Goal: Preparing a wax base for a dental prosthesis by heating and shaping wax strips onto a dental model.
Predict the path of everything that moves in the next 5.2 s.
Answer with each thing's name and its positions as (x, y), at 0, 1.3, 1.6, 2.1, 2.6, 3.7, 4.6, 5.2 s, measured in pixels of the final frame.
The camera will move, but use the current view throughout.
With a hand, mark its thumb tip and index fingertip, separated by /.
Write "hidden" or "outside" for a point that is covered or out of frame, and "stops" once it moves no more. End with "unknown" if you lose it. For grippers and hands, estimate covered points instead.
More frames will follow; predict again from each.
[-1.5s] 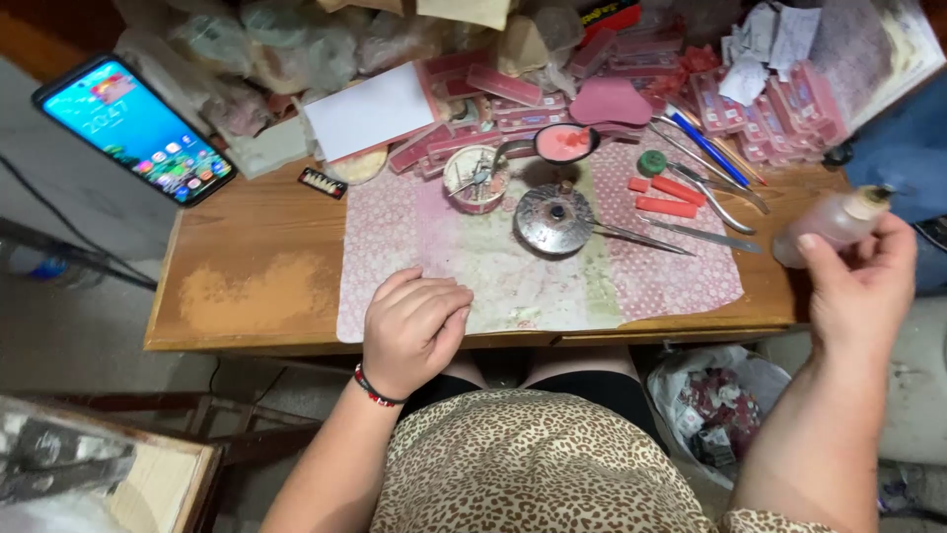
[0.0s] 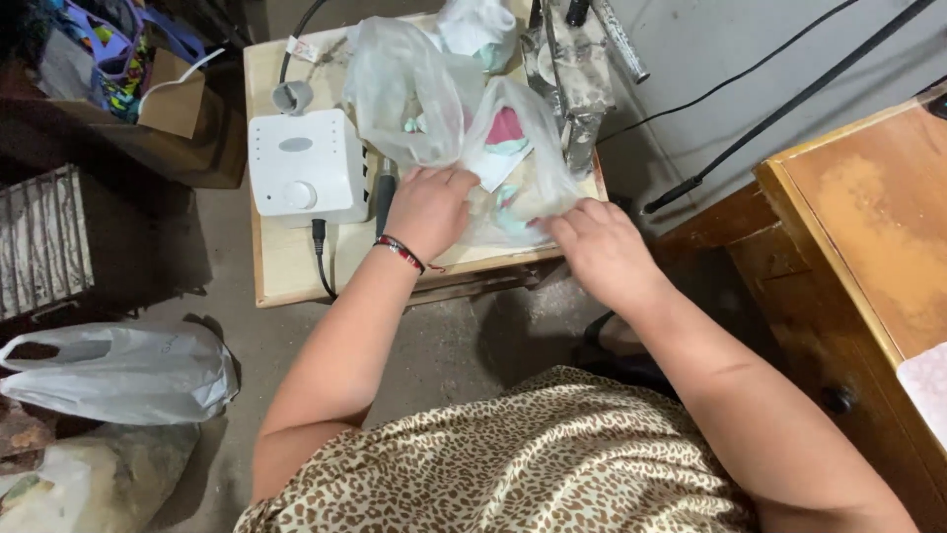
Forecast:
pink and mint dental model: (506, 133) (485, 173) (465, 179) (478, 173) (861, 309) outside stops
clear plastic bag of dental casts: (513, 170) (502, 196) (501, 189) (504, 191) (497, 199) stops
left hand: (464, 204)/(472, 184) (481, 181)/(479, 135) (470, 181)/(465, 161) (476, 175)/(470, 154) (862, 320)/(888, 260) outside outside outside
right hand: (559, 235)/(552, 224) (539, 239)/(528, 172) (538, 243)/(528, 176) (551, 269)/(556, 195) (891, 428)/outside outside outside outside

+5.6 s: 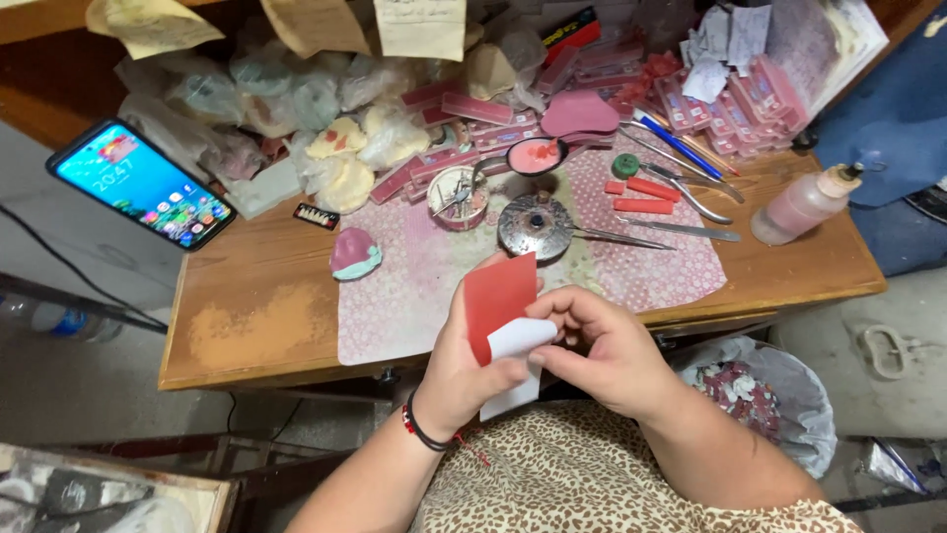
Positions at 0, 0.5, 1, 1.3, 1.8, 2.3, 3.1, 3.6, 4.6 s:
pink and mint dental model: (355, 253) (355, 253) (355, 253) (355, 253) (355, 253) (355, 253) (372, 257) (372, 223) (372, 231)
red wax sheet: (499, 299) (370, 304) (383, 306) (384, 309) (381, 314) (382, 314) (540, 252) (562, 238) (609, 203)
white backing paper: (515, 360) (649, 69) hidden hidden hidden hidden hidden hidden hidden
left hand: (530, 373)/(498, 256) (359, 296)/(365, 272) (372, 299)/(392, 292) (375, 304)/(395, 304) (372, 308)/(393, 308) (376, 317)/(387, 290) (388, 283)/(355, 222) (400, 268)/(384, 228) (478, 347)/(465, 277)
right hand: (528, 360)/(526, 318) (670, 46)/(665, 36) outside outside outside (635, 18)/(627, 5) (558, 274)/(566, 282) (580, 255)/(591, 270) (629, 218)/(634, 229)

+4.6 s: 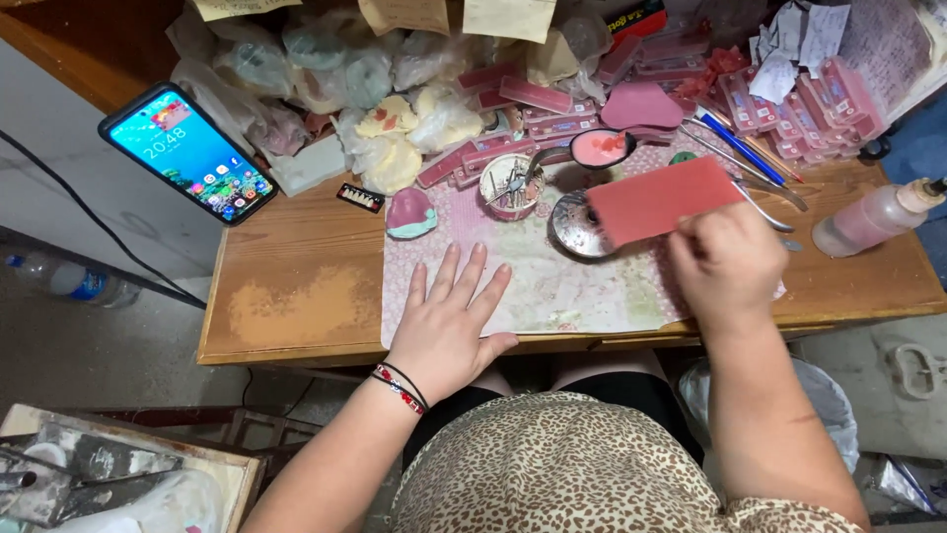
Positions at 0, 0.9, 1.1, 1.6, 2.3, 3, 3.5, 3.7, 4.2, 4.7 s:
red wax sheet: (663, 201) (662, 207) (655, 214) (646, 221) (566, 265) (619, 233) (576, 261) (674, 205) (648, 214) (596, 248)
left hand: (515, 339)/(507, 268) (264, 298)/(200, 287) (185, 349)/(166, 336) (366, 283)/(326, 251) (472, 304)/(451, 249) (468, 300)/(449, 255) (464, 297)/(448, 259) stops
right hand: (683, 218)/(688, 230) (686, 228)/(690, 240) (675, 235)/(670, 235) (657, 242)/(664, 249) (587, 285)/(596, 301) (628, 253)/(643, 264) (594, 285)/(604, 300) (689, 224)/(701, 240) (666, 234)/(673, 246) (620, 268)/(630, 286)

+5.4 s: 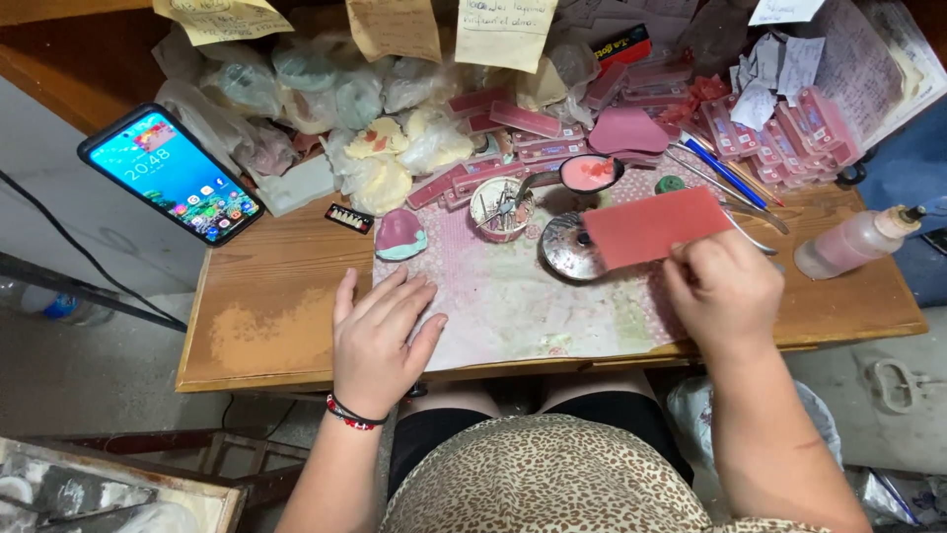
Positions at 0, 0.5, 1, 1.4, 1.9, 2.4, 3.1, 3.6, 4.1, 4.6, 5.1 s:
red wax sheet: (656, 227) (623, 246) (567, 282) (581, 268) (644, 236) (659, 229) (484, 305) (447, 346) (443, 353) (444, 356) (482, 345)
left hand: (443, 314)/(435, 296) (442, 315)/(435, 292) (440, 315)/(433, 295) (442, 314)/(435, 293) (442, 314)/(435, 294) (438, 313)/(433, 301) (450, 319)/(455, 293) (431, 342)/(434, 316) (436, 342)/(433, 338) (429, 349)/(421, 338) (442, 348)/(438, 335)
right hand: (675, 248)/(684, 257) (638, 260)/(651, 279) (590, 305)/(599, 320) (594, 286)/(608, 302) (657, 254)/(666, 268) (681, 250)/(689, 262) (478, 347)/(481, 320) (464, 328)/(458, 314) (465, 337)/(475, 339) (469, 347)/(469, 331) (523, 328)/(519, 313)

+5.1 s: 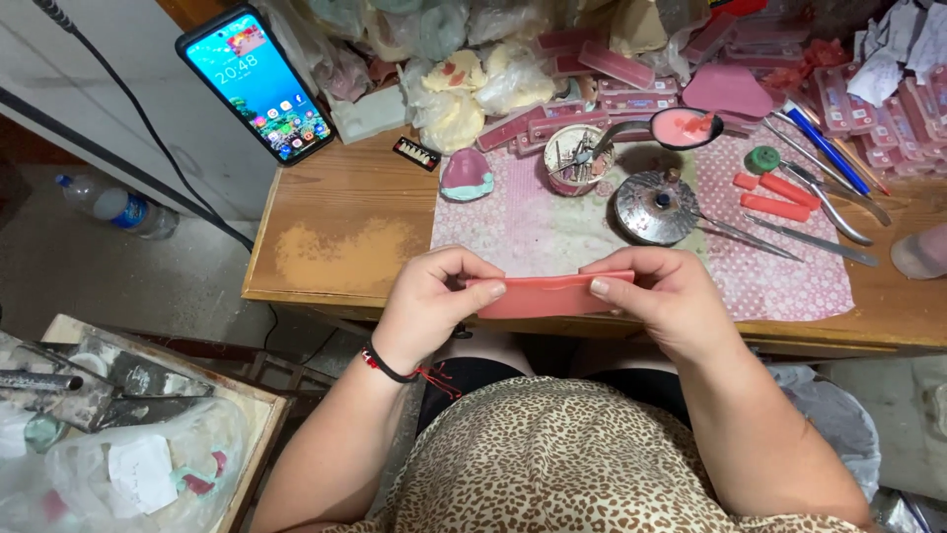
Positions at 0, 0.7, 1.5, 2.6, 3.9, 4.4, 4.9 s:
red wax sheet: (545, 295) (599, 296) (666, 225) (740, 191) (716, 202) (750, 189) (697, 211)
left hand: (504, 292)/(502, 279) (525, 289)/(520, 280) (521, 268)/(523, 240) (521, 270)/(522, 246) stops
right hand: (589, 284)/(586, 268) (618, 344)/(618, 301) (671, 250)/(676, 271) (738, 203)/(749, 229) (717, 213)/(729, 240) (750, 196)/(764, 227) (701, 229)/(705, 251)

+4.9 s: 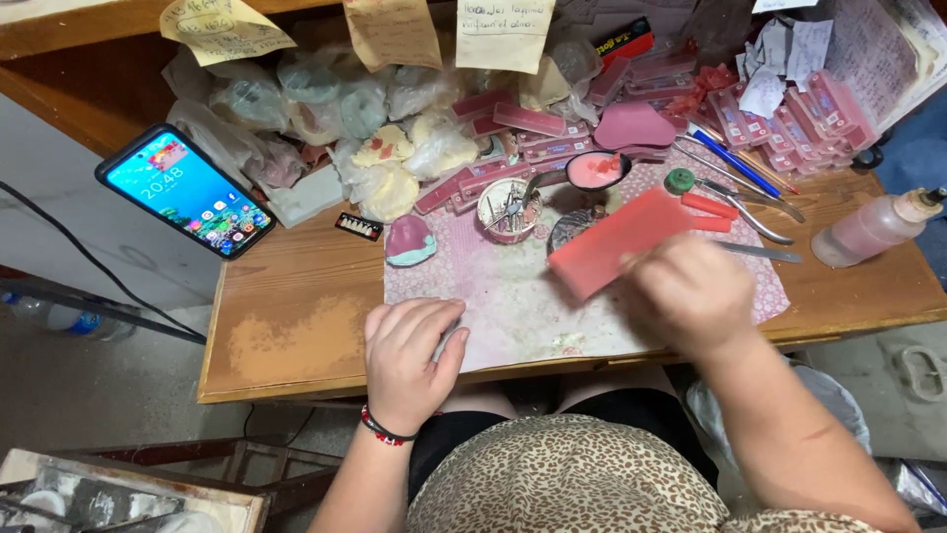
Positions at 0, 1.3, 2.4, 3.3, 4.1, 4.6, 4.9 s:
red wax sheet: (621, 241) (463, 341) (481, 336) (569, 354) (578, 264) (618, 229) (580, 262)
left hand: (466, 326)/(466, 305) (450, 338)/(450, 322) (458, 342)/(453, 328) (509, 352)/(502, 331) (464, 318)/(462, 301) stops
right hand: (628, 257)/(637, 277) (481, 323)/(482, 315) (525, 329)/(520, 308) (585, 362)/(584, 338) (582, 286)/(593, 296) (618, 248)/(634, 256) (582, 286)/(595, 292)

